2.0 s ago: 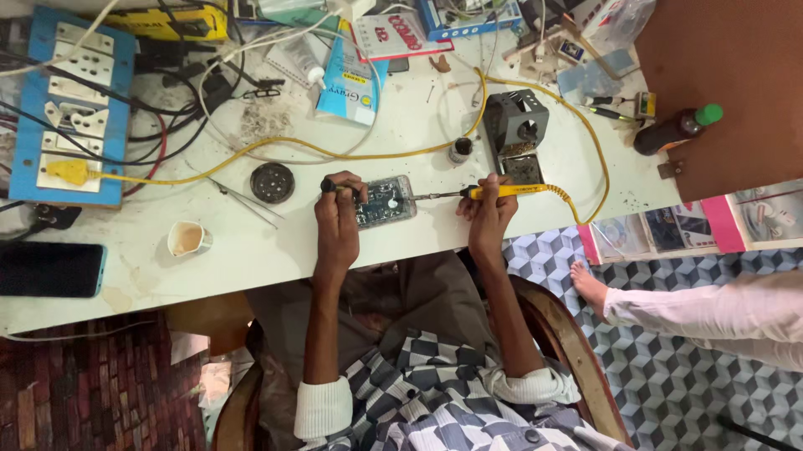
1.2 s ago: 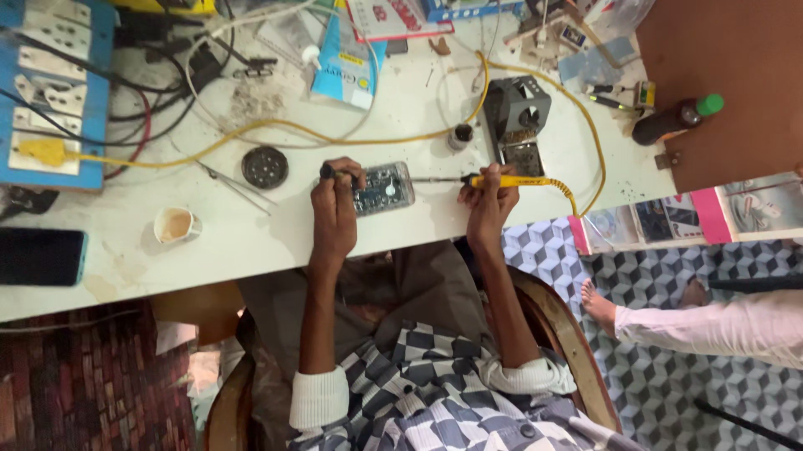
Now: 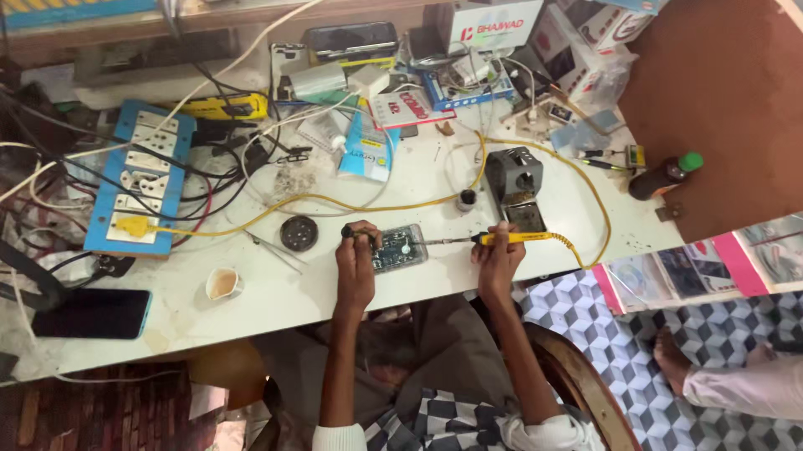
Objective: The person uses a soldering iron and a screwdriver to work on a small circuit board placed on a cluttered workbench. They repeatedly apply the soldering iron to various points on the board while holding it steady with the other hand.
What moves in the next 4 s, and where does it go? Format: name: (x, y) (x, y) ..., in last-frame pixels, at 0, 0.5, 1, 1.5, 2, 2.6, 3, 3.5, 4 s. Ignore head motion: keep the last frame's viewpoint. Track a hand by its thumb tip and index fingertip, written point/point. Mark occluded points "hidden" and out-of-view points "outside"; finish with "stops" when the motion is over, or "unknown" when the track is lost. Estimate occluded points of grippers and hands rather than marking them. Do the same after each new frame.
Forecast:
dark-handled screwdriver: (355, 234) (357, 236) (353, 239) (350, 233) (355, 235) (380, 230) (391, 234) (362, 227) (365, 229)
left hand: (365, 235)/(376, 236) (366, 234)/(376, 233) (360, 235)/(371, 234) (359, 231)/(371, 231) (364, 230)/(374, 230) (386, 232)/(389, 234) (392, 236)/(395, 234) (370, 229)/(383, 231) (372, 228)/(385, 230)

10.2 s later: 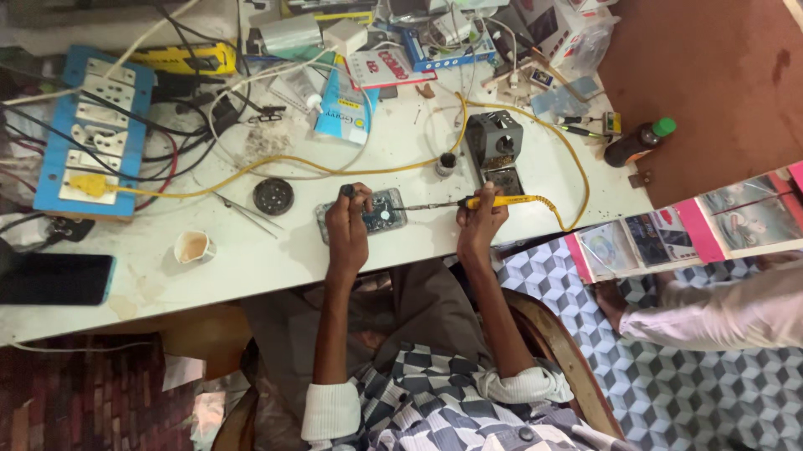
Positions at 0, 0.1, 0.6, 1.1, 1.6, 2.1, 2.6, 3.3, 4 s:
right hand: (493, 182)/(482, 196) (492, 182)/(483, 197) (488, 183)/(480, 196) (490, 185)/(478, 199) (491, 188)/(480, 200) (488, 184)/(479, 196) (478, 180)/(467, 194) (478, 185)/(468, 199) (475, 188)/(468, 202)

